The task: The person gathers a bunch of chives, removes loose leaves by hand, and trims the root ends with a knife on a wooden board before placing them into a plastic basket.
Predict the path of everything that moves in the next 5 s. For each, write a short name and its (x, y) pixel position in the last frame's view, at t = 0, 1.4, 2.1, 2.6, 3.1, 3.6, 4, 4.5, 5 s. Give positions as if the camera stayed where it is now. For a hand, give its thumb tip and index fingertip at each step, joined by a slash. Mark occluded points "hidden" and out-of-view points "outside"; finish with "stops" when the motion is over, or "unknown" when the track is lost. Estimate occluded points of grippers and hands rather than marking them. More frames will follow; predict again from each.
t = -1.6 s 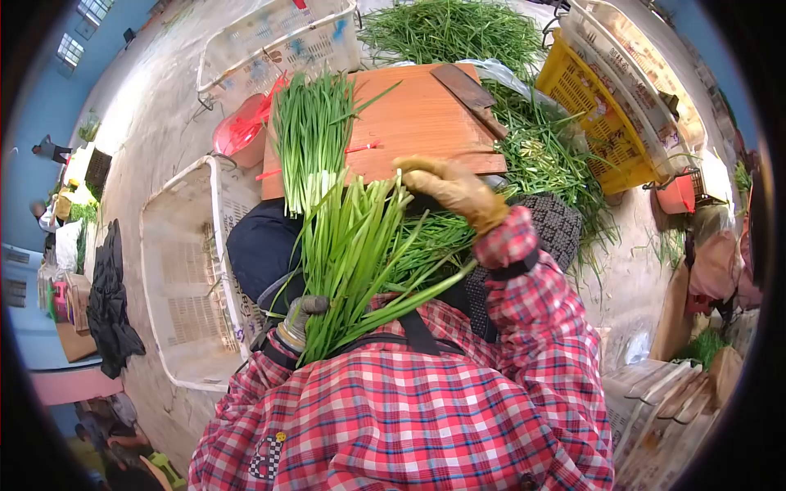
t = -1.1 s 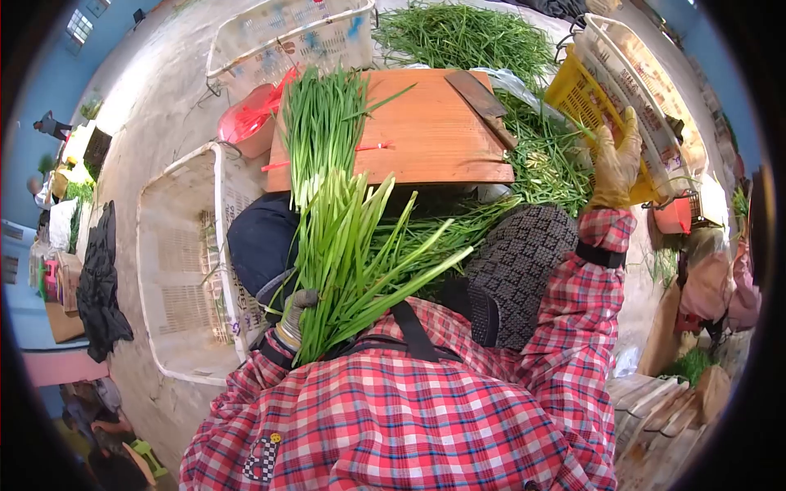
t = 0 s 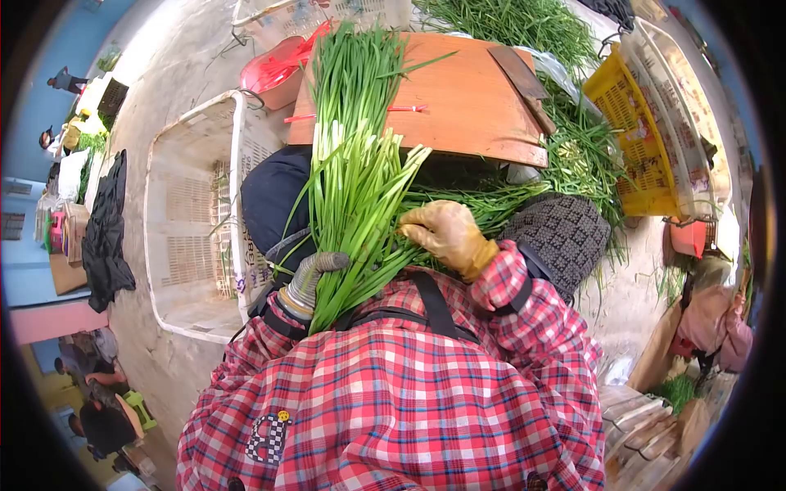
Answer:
bunch of green chives: (356, 223) (374, 226) (379, 234) (385, 233) (388, 229) (400, 231) (401, 236) (392, 242) (388, 242)
left hand: (341, 257)/(367, 243) (361, 269)/(370, 248) (363, 276)/(373, 253) (356, 275)/(375, 259) (373, 281)/(378, 248) (382, 287)/(388, 252) (365, 266)/(379, 255) (363, 257)/(375, 251) (346, 249)/(363, 245)
right hand: (404, 235)/(404, 222) (621, 151)/(630, 145) (490, 221)/(486, 224) (513, 210)/(500, 164) (625, 181)/(643, 159) (467, 191)/(461, 201) (498, 192)/(493, 169) (464, 232)/(452, 219) (636, 182)/(648, 159)

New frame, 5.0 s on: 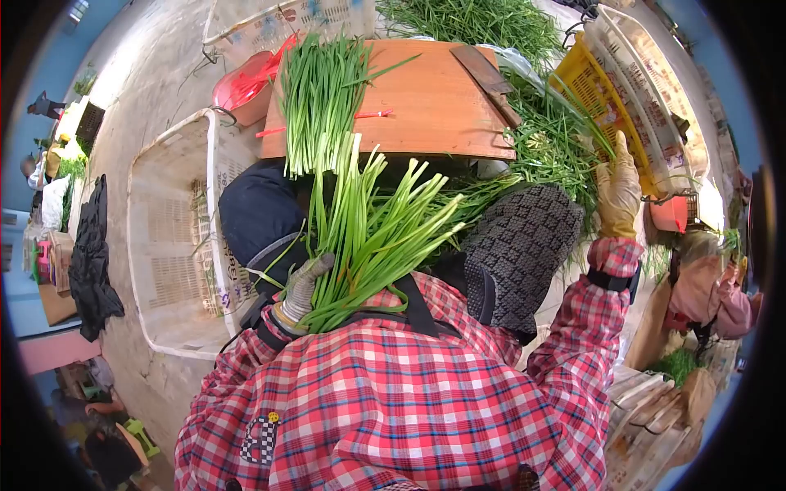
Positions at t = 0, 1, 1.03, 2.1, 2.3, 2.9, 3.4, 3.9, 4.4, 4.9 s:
bunch of green chives: (365, 243) (354, 241) (354, 241) (364, 245) (367, 245) (385, 256) (382, 256) (390, 247) stops
left hand: (324, 253)/(341, 248) (320, 249)/(338, 242) (320, 250)/(338, 242) (322, 258)/(345, 246) (319, 259)/(341, 256) (323, 270)/(350, 266) (328, 262)/(355, 256) (340, 268)/(363, 258) (349, 273)/(373, 261) (344, 267)/(362, 259)
right hand: (604, 162)/(615, 138) (419, 260)/(416, 248) (419, 259)/(415, 248) (433, 229)/(421, 212) (444, 233)/(441, 223) (505, 199)/(489, 151) (432, 213)/(425, 204) (500, 183)/(491, 144) (412, 195)/(391, 180) (426, 197)/(418, 189)

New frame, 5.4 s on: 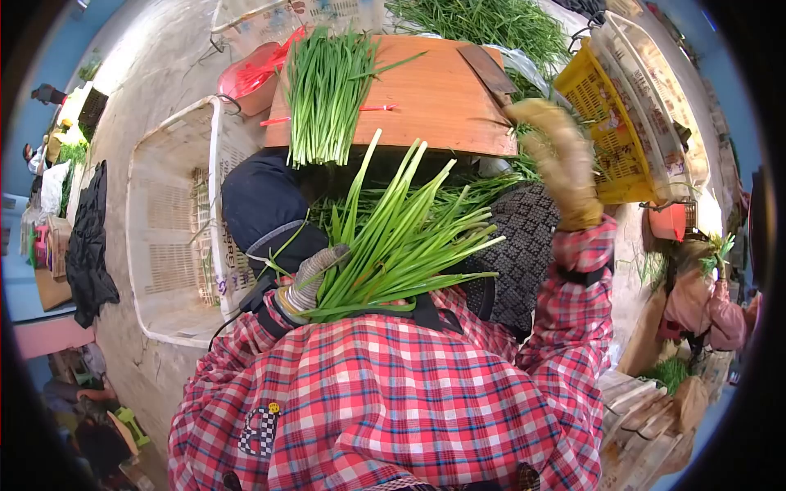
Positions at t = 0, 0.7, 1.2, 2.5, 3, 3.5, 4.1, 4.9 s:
bunch of green chives: (393, 242) (401, 240) (393, 242) (354, 250) (361, 235) (357, 237) (382, 234) (341, 231)
left hand: (337, 248)/(365, 249) (358, 276)/(371, 253) (351, 262)/(386, 252) (303, 227)/(332, 222) (302, 228)/(336, 221) (304, 228)/(337, 218) (325, 236)/(376, 231) (285, 241)/(340, 234)
right hand: (524, 145)/(522, 111) (505, 120)/(505, 118) (444, 184)/(438, 183) (513, 298)/(512, 281) (478, 280)/(470, 259) (435, 237)/(416, 222) (443, 212)/(444, 202) (634, 176)/(662, 156)

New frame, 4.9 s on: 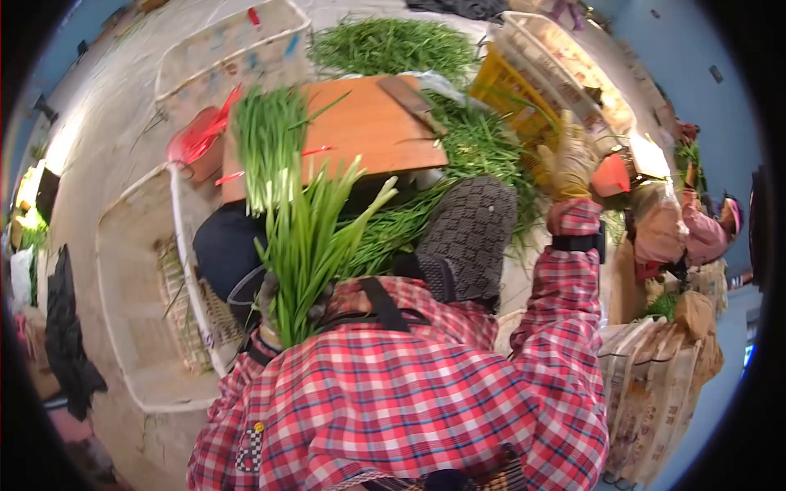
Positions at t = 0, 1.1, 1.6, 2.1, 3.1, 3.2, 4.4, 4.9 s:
bunch of green chives: (309, 252) (333, 250) (330, 249) (334, 249) (338, 244) (338, 245) (297, 248) (308, 248)
left hand: (263, 271)/(309, 255) (294, 283)/(324, 268) (294, 291)/(325, 273) (303, 287)/(329, 277) (308, 286)/(326, 274) (312, 286)/(335, 275) (269, 276)/(303, 255) (286, 287)/(292, 266)
right hand: (549, 139)/(568, 113) (410, 196)/(399, 145) (513, 119)/(518, 94) (393, 195)/(391, 197) (375, 203)/(366, 202) (377, 206)/(366, 198) (424, 254)/(407, 236) (387, 236)/(341, 181)

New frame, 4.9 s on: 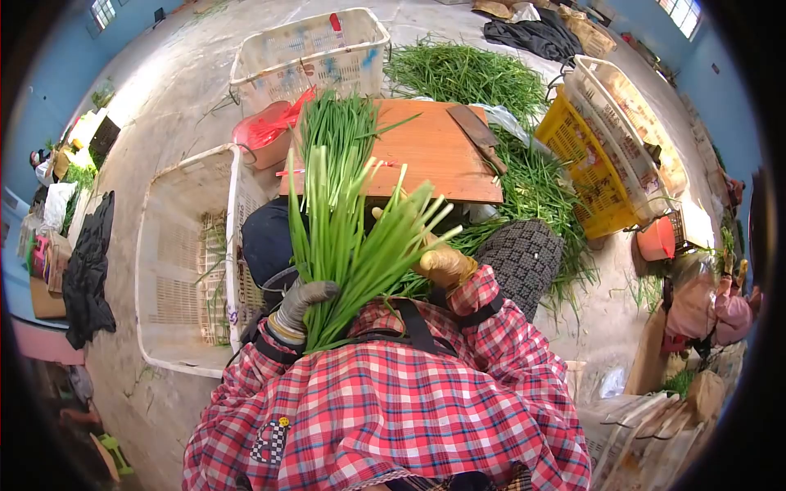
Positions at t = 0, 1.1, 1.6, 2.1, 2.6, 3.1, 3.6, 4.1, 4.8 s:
bunch of green chives: (354, 255) (397, 262) (475, 268) (470, 239) (571, 172) (390, 133) (347, 165) (357, 189) (382, 196)
left hand: (323, 287)/(334, 269) (377, 306)/(374, 261) (379, 316)/(376, 271) (383, 308)/(386, 276) (389, 294)/(404, 288) (390, 169)/(420, 155) (369, 183)/(384, 172) (390, 219)/(400, 212) (392, 243)/(412, 236)
right hand: (430, 260)/(398, 199) (424, 215)/(436, 173) (587, 181)/(568, 154) (501, 145)/(492, 128) (643, 103)/(632, 100) (380, 240)/(369, 209) (386, 313)/(374, 309) (450, 222)/(443, 235) (390, 271)/(378, 294)

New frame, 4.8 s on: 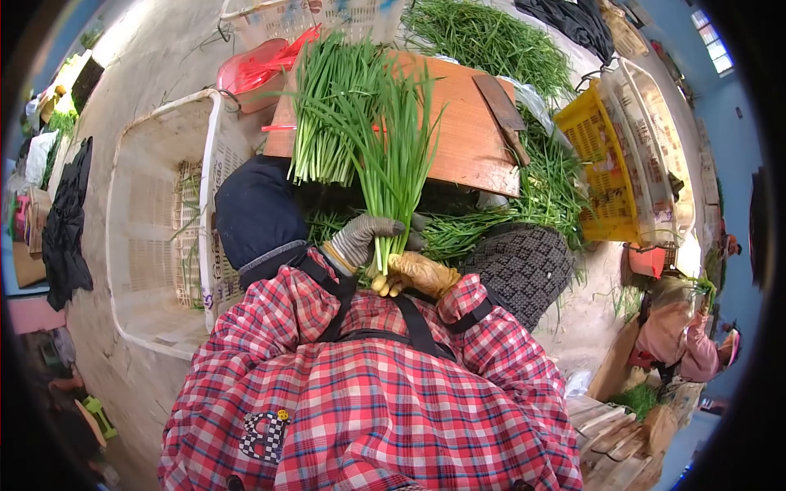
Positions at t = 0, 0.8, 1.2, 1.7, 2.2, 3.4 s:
bunch of green chives: (393, 172) (402, 175) (403, 178) (403, 174) (406, 178) (356, 190)
left hand: (399, 230)/(420, 220) (396, 231)/(427, 222) (405, 236)/(427, 209) (390, 233)/(409, 223) (389, 237)/(408, 226) (244, 211)/(280, 166)
right hand: (391, 256)/(373, 275) (387, 263)/(370, 285) (389, 266)/(393, 275) (452, 184)/(457, 159) (469, 183)/(469, 179) (365, 297)/(350, 294)

